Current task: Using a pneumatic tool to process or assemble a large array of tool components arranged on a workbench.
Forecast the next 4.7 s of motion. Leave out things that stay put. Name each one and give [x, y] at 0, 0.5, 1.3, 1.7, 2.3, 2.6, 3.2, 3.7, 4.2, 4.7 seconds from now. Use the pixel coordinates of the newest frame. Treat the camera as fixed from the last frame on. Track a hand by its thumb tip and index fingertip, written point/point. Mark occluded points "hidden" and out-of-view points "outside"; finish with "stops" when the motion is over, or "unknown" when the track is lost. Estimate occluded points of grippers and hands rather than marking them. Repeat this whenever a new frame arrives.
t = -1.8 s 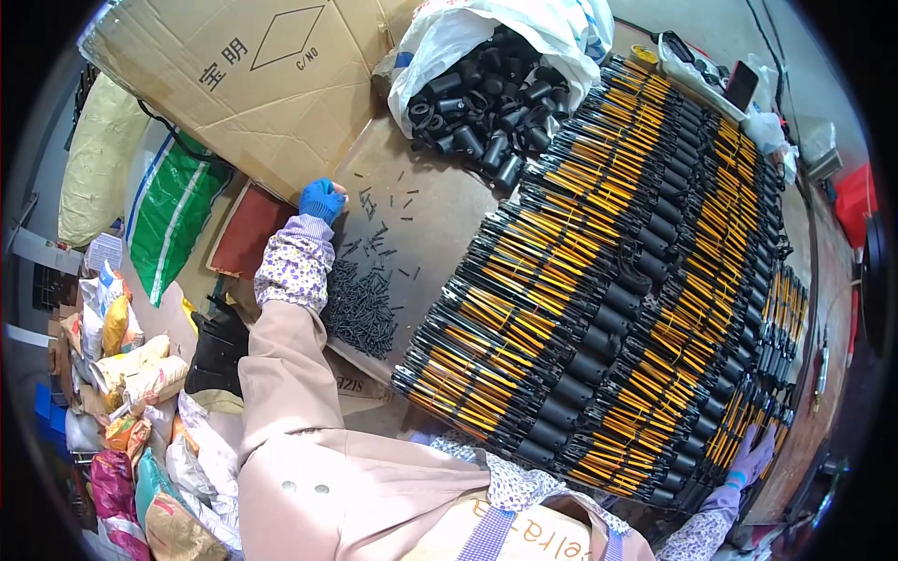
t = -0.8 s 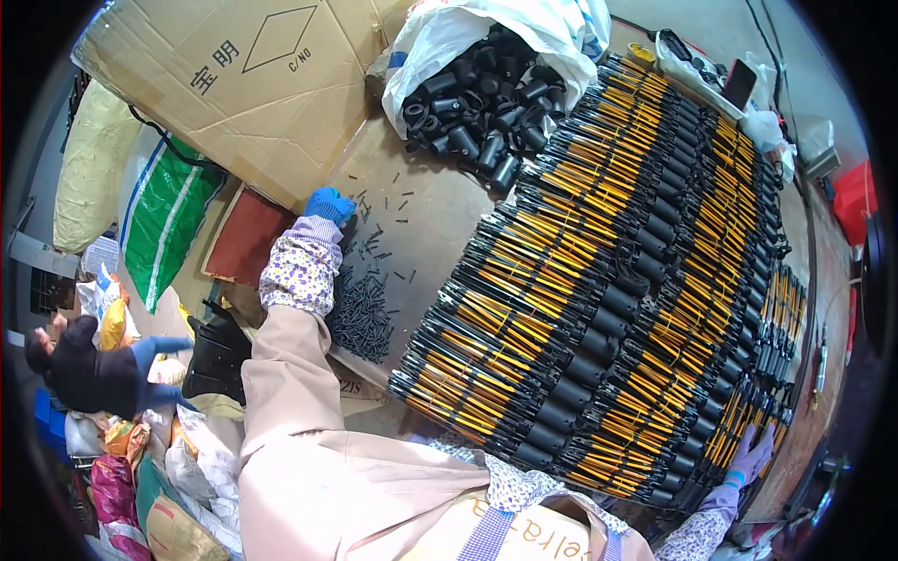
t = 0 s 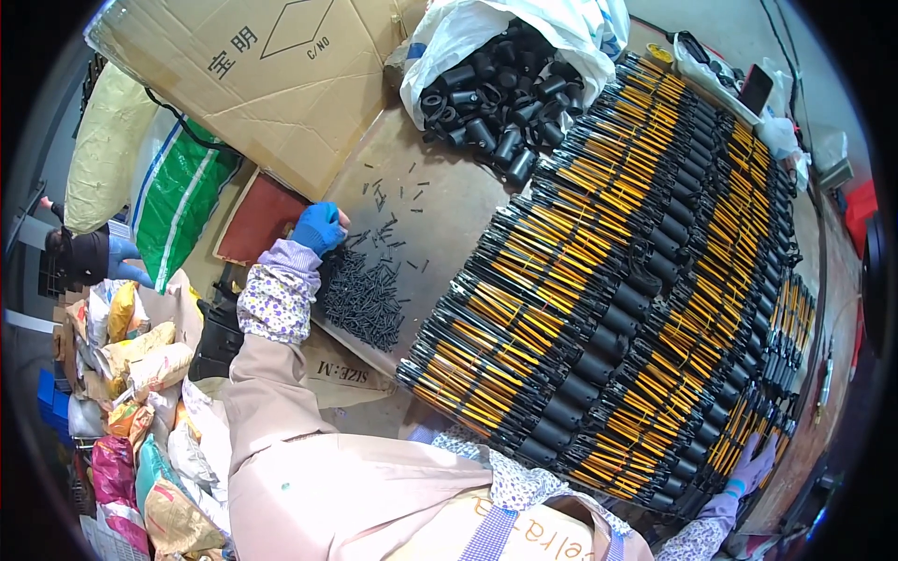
left hand: [342, 234]/[342, 228] [348, 231]/[342, 228] [351, 213]/[352, 216] [346, 215]/[348, 219] [320, 221]/[317, 222] [335, 216]/[334, 211] [344, 211]/[345, 204] [344, 204]/[340, 202] [331, 213]/[330, 214] [331, 222]/[331, 217]

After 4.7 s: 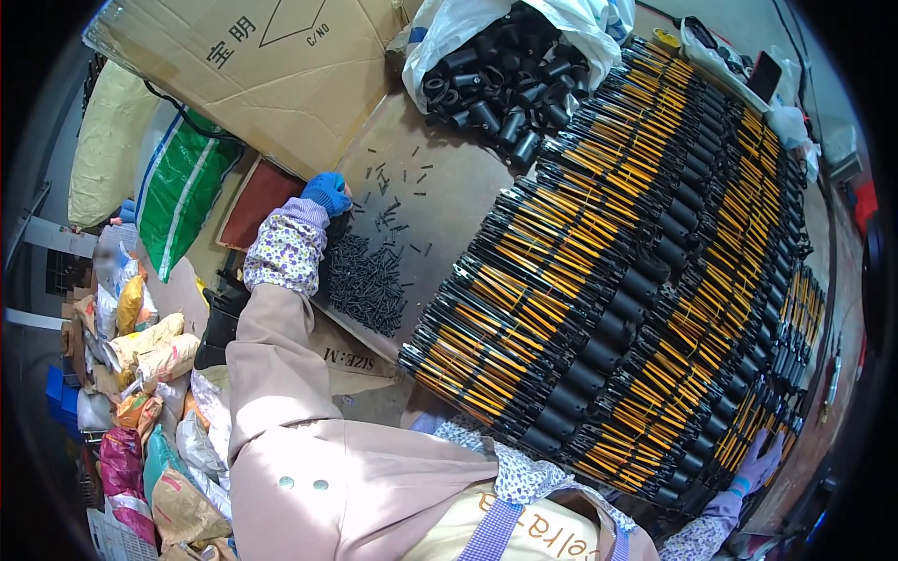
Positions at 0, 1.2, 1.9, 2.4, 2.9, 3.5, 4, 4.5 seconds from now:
handful of small black screws: hidden hidden hidden hidden hidden hidden [343, 226] [354, 210]
left hand: [344, 205]/[343, 200] [352, 172]/[352, 169] [350, 164]/[352, 163] [367, 157]/[360, 155] [376, 152]/[368, 151] [336, 195]/[337, 194] [342, 221]/[340, 218] [340, 206]/[343, 197]

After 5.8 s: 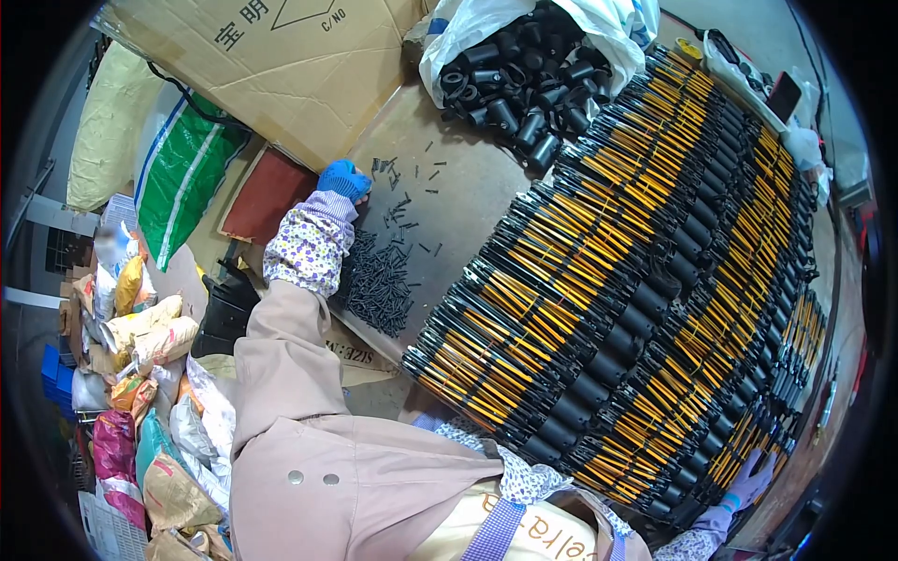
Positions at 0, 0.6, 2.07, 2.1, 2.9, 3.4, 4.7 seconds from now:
left hand: [365, 184]/[361, 191] [357, 171]/[354, 175] [381, 172]/[377, 160] [381, 173]/[377, 160] [653, 185]/[651, 176] [771, 265]/[773, 260] [807, 330]/[811, 331]

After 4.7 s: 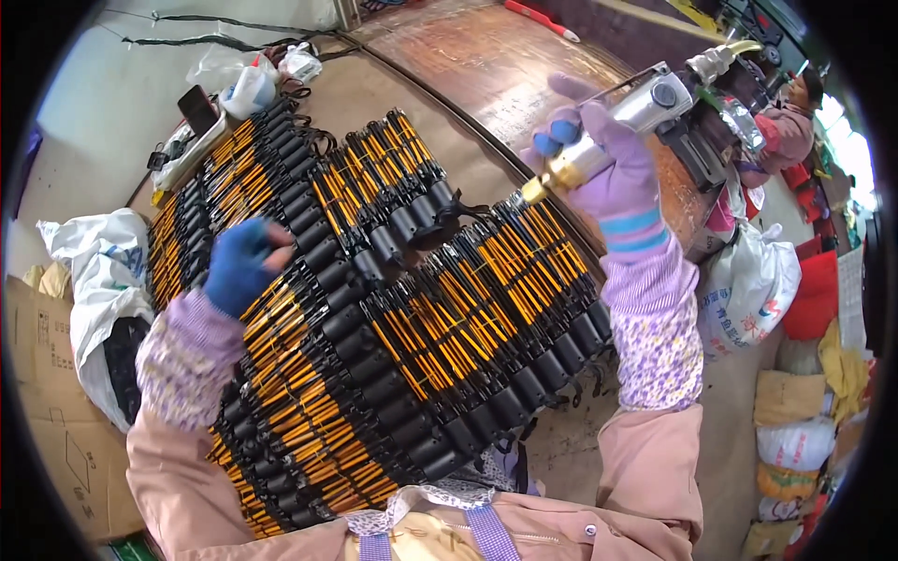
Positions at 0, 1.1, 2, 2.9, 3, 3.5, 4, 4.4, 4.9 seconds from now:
silver pneumatic screwdriver: [615, 129] [542, 167] [526, 170] [529, 174] [533, 174] [536, 173] [558, 184] [539, 196] [528, 197]
black and orange folded umbrella frame: [424, 165] [424, 165] [424, 165] [420, 151] stops
left hand: [287, 252]/[287, 246] [434, 193]/[440, 187] [431, 195]/[434, 190] [436, 186]/[428, 185] [436, 184]/[429, 185] [438, 178]/[432, 181] [423, 194]/[424, 190] [415, 210]/[418, 205] [416, 217]/[421, 209]
right hand: [587, 118]/[564, 85] [459, 136]/[464, 118] [443, 139]/[445, 123] [427, 150]/[430, 135] [424, 151]/[427, 136] [423, 154]/[425, 143] [443, 141]/[446, 122] [423, 155]/[426, 132] [420, 158]/[424, 142]

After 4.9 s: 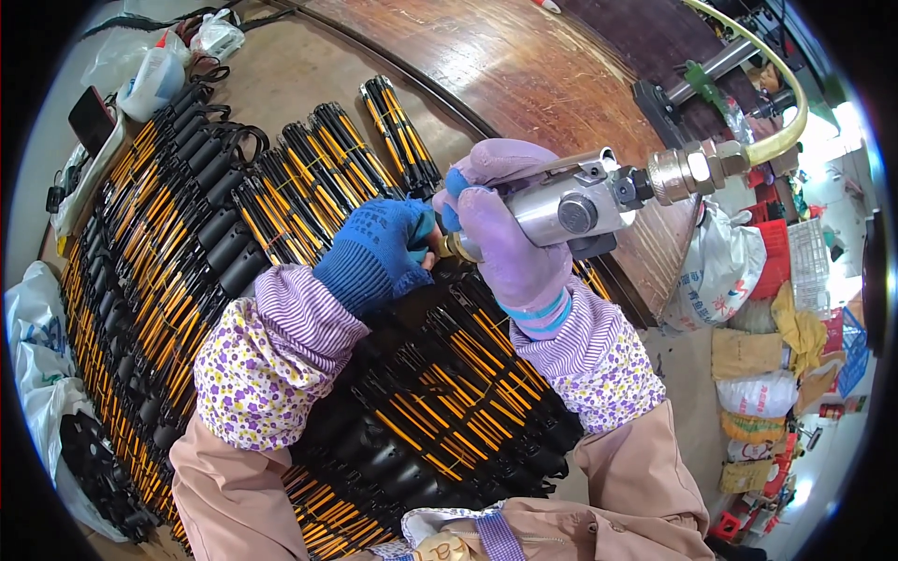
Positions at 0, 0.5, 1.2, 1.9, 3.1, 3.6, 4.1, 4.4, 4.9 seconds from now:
silver pneumatic screwdriver: [544, 212] [524, 215] [512, 219] [532, 234] [484, 244] [475, 253] [475, 250] stops
left hand: [423, 267]/[430, 253] [414, 246]/[416, 235] [417, 237]/[415, 228] [394, 275]/[402, 263] [389, 270]/[386, 257] [390, 271]/[390, 257] [389, 270]/[390, 258] [390, 269]/[388, 257] [391, 266]/[382, 258]
right hand: [468, 201]/[476, 172] [447, 209]/[449, 182] [434, 218]/[436, 192] [447, 225]/[453, 178] [399, 240]/[397, 212] [395, 244]/[391, 211] [399, 241]/[391, 210] [395, 244]/[396, 216] [393, 245]/[389, 225]

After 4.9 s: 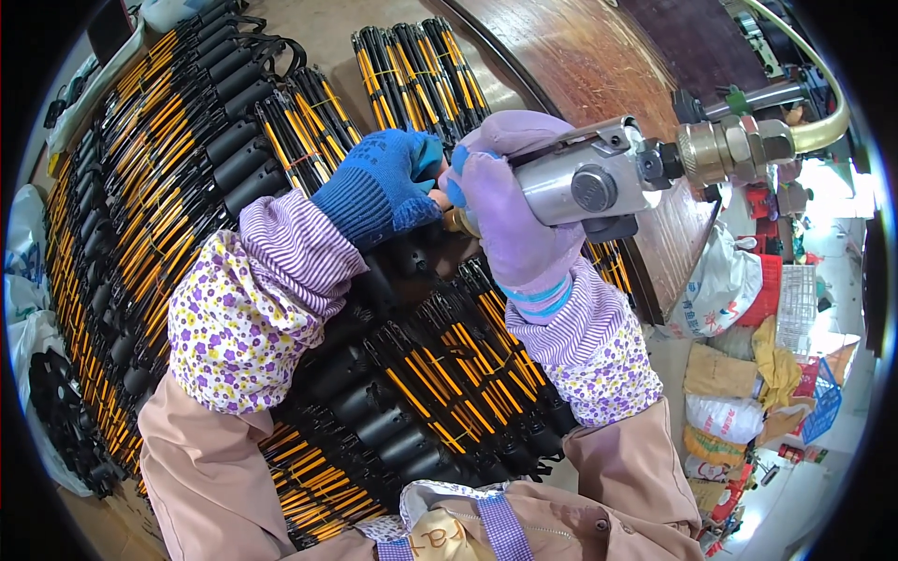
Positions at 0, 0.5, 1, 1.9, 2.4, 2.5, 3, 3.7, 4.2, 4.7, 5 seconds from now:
silver pneumatic screwdriver: [561, 187] [656, 205] [612, 225] [548, 229] [502, 256] [505, 264] [496, 258] [568, 311] [546, 308] [509, 314] [481, 336]
black and orange folded umbrella frame: [394, 98] [394, 118] stops
black and orange folded umbrella frame: [333, 128] [333, 128] [333, 128] [352, 133] [346, 134] [350, 137] [347, 135] [351, 157] stops
black and orange folded umbrella frame: [299, 153] [299, 153] [299, 153] [299, 153] [299, 153] [299, 153] [299, 153] [299, 153] [299, 153] [305, 176] [311, 173]
left hand: [438, 202]/[429, 192] [439, 204]/[441, 194] [418, 256]/[433, 245] [405, 243]/[393, 232] [406, 249]/[381, 238] [409, 246]/[384, 234] [402, 239]/[387, 233] [384, 314]/[393, 303] [376, 322]/[396, 305] [372, 303]/[371, 280] [376, 278]/[364, 259]
right hand: [470, 170]/[474, 147] [565, 157]/[585, 100] [518, 200]/[532, 156] [442, 217]/[453, 172] [404, 246]/[406, 212] [401, 251]/[407, 213] [394, 244]/[393, 204] [463, 298]/[471, 234] [420, 301]/[429, 255] [404, 294]/[397, 261] [380, 311]/[367, 291]

